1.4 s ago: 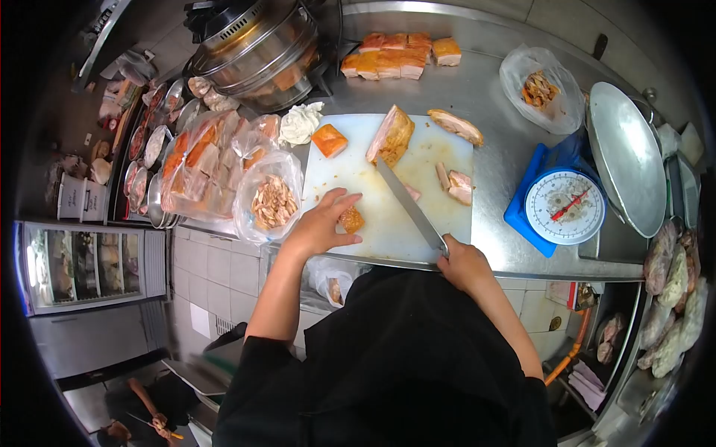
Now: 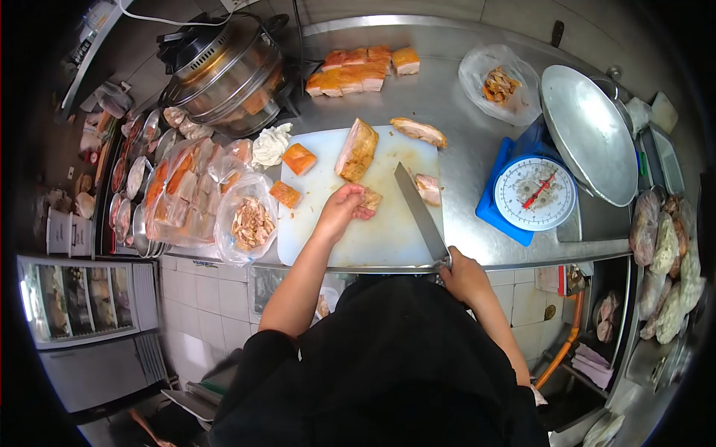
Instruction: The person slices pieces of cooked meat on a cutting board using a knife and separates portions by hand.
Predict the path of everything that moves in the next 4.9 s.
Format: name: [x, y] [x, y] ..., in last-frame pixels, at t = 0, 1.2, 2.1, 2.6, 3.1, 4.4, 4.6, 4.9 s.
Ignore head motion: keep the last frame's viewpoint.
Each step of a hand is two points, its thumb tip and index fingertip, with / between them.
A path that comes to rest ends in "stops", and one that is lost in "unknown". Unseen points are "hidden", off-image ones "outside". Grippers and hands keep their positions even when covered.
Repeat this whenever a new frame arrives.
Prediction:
large steel cleaver: [423, 215] [426, 229] [412, 216] [393, 214] [363, 174] [384, 211] [382, 211] [376, 208]
long roast pork belly slab: [357, 150] [358, 162] [371, 208] [368, 209] [367, 203] [363, 212] stops
small browned pork trimming: [368, 201] [404, 164] stops
left hand: [361, 191]/[365, 189] [366, 165]/[350, 137] [369, 205]/[366, 192] [370, 207]/[369, 194] [370, 208]/[369, 194] [354, 194]/[350, 186] stops
right hand: [442, 265]/[450, 255] [452, 278]/[458, 268] [439, 273]/[448, 261] [423, 266]/[431, 255] [390, 219]/[393, 209] [421, 260]/[426, 244] [418, 263]/[423, 247] [412, 259]/[414, 241]

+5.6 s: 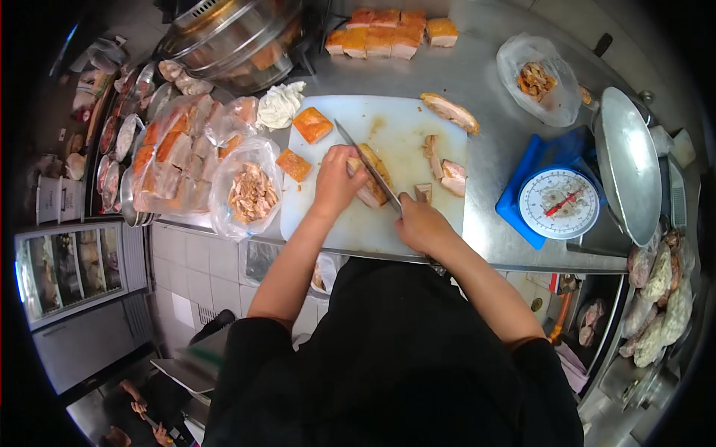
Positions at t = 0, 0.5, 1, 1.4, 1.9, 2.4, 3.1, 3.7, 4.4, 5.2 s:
large steel cleaver: [370, 168] [391, 193] [408, 195] [390, 179] [402, 216] [402, 209] [388, 212] [395, 214] [401, 209] [419, 197]
long roast pork belly slab: [370, 179] [383, 202] [383, 202] [372, 201] [371, 200] [368, 206] [365, 204] [363, 203] [347, 213] [359, 210]
long thin pork slice: hidden hidden hidden hidden [387, 190] [387, 190] [387, 190] [383, 182] [407, 180] [407, 180]
left hand: [365, 169]/[359, 156] [371, 128]/[369, 114] [409, 137]/[404, 110] [360, 169]/[351, 154] [359, 172]/[348, 161] [354, 174]/[343, 163] [352, 182]/[342, 176] [347, 183]/[335, 176] [345, 196]/[332, 169] [341, 172]/[380, 164]
right hand: [403, 223]/[407, 209] [416, 239]/[420, 226] [425, 230]/[424, 225] [413, 225]/[416, 220] [430, 265]/[438, 253] [424, 258]/[427, 251] [411, 262]/[420, 255] [420, 260]/[428, 257] [428, 256]/[437, 246] [440, 247]/[445, 238]

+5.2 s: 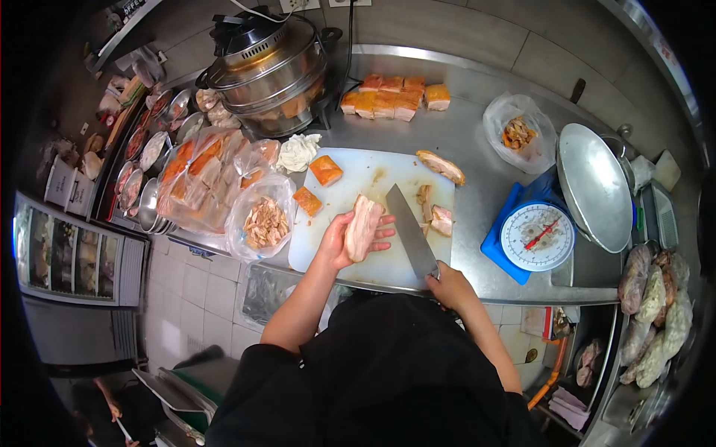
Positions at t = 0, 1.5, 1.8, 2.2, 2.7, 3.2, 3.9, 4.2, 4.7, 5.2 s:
long roast pork belly slab: [362, 228] [372, 237] [369, 237] [372, 235] [373, 231] [376, 235] [368, 234] [361, 230] [359, 231] [375, 225]
left hand: [349, 204]/[380, 202] [365, 210]/[385, 214] [364, 207]/[385, 213] [367, 208]/[385, 213] [367, 216]/[379, 212] [372, 226]/[384, 215] [363, 206]/[380, 216] [350, 205]/[372, 210] [348, 211]/[368, 211] [374, 232]/[371, 210]

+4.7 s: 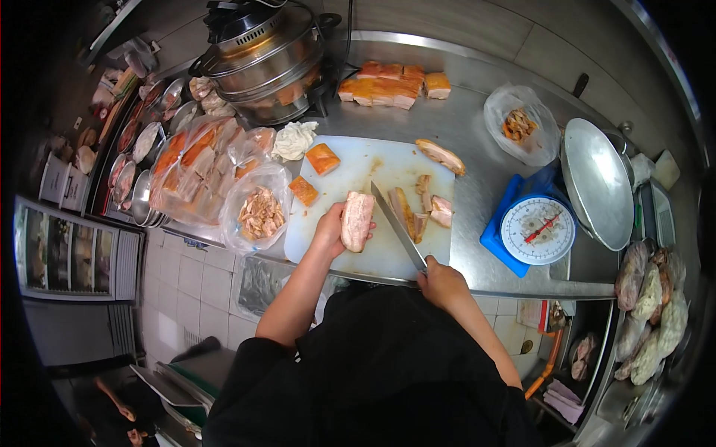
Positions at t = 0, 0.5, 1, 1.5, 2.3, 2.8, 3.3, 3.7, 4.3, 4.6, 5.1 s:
large steel cleaver: [399, 228] [403, 231] [411, 222] [470, 235] [457, 235] [465, 239] [461, 238] [434, 244] [413, 240] [418, 232] [473, 245]
long roast pork belly slab: [357, 221] [374, 215] [366, 192] [406, 183] [406, 157] stops
short pale pork chunk: [442, 211] [442, 211] [442, 211] [442, 211] [442, 211] [422, 219] [406, 226] [404, 229] [394, 227] [398, 229] [418, 228]
small pork end wedge: [421, 226] [421, 226] [421, 226] [421, 226] [423, 193] stops
long thin pork slice: [403, 212] [403, 212] [403, 212] [403, 212] [411, 181] [397, 183] stops
left hand: [345, 201]/[366, 201] [373, 223]/[370, 201] [374, 201]/[368, 180] [415, 242]/[418, 197] [417, 192]/[416, 174] [444, 185]/[446, 179] [390, 223]/[386, 214] [392, 226]/[391, 221] [389, 225]/[390, 218] [389, 237]/[391, 229] [487, 143]/[479, 137]
right hand: [420, 274]/[429, 264] [422, 273]/[430, 264] [428, 275]/[436, 268] [465, 283]/[472, 285] [452, 283]/[462, 283] [460, 282]/[462, 280] [465, 281]/[466, 276] [452, 292]/[459, 286] [426, 284]/[433, 279] [430, 278]/[436, 271] [476, 294]/[476, 289]

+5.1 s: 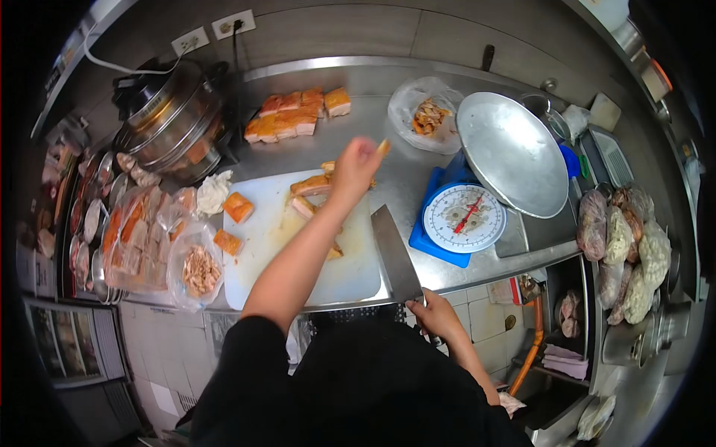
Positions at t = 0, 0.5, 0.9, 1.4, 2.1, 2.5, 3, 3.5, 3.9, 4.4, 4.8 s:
large steel cleaver: [395, 254] [402, 249] [358, 244] [335, 262] [320, 259] [312, 260] [307, 252] [291, 228] [310, 234] [320, 245] [306, 233]
short pale pork chunk: [335, 251] [332, 253] [307, 253] [300, 252] [301, 253] [302, 255] [301, 254] [302, 250] stops
left hand: [381, 150]/[373, 146] [325, 253]/[336, 243] [309, 255]/[307, 249] [294, 247]/[293, 242] [298, 250]/[297, 242] [299, 251]/[298, 242] [299, 250]/[298, 243] [301, 251]/[299, 245] [299, 242]/[296, 237] [298, 242]/[295, 241] [291, 251]/[286, 246]
right hand: [409, 301]/[411, 294] [417, 299]/[419, 297] [382, 293]/[388, 290] [369, 304]/[375, 290] [351, 305]/[359, 291] [342, 305]/[352, 294] [335, 297]/[343, 284] [319, 274]/[322, 260] [336, 271]/[336, 266] [350, 282]/[355, 277] [344, 284]/[350, 271]

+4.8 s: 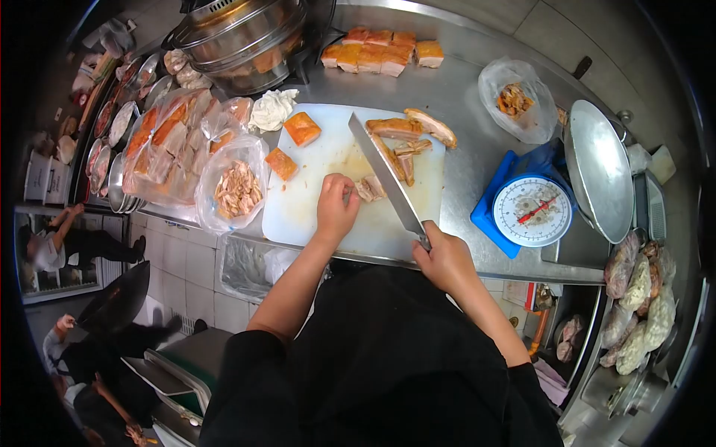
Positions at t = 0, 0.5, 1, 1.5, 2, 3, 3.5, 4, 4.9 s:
large steel cleaver: [387, 177] [399, 189] [462, 189] [458, 185] [402, 167] [378, 155] [370, 159] stops
short pale pork chunk: [367, 190] [368, 192] [378, 187] [388, 183] [392, 183] [385, 185] [385, 187] [383, 189] [377, 192]
left hand: [355, 190]/[352, 184] [360, 193]/[357, 190] [404, 180]/[398, 165] [382, 168]/[375, 162] [379, 180]/[378, 176] [378, 180]/[375, 177] [373, 189]/[376, 184] stops
right hand: [416, 243]/[423, 231] [426, 236]/[427, 233] [478, 235]/[481, 231] [475, 237]/[479, 234] [441, 207]/[439, 200] [414, 188]/[417, 183] [405, 202]/[409, 190] [407, 199]/[408, 186] [400, 200]/[402, 191]

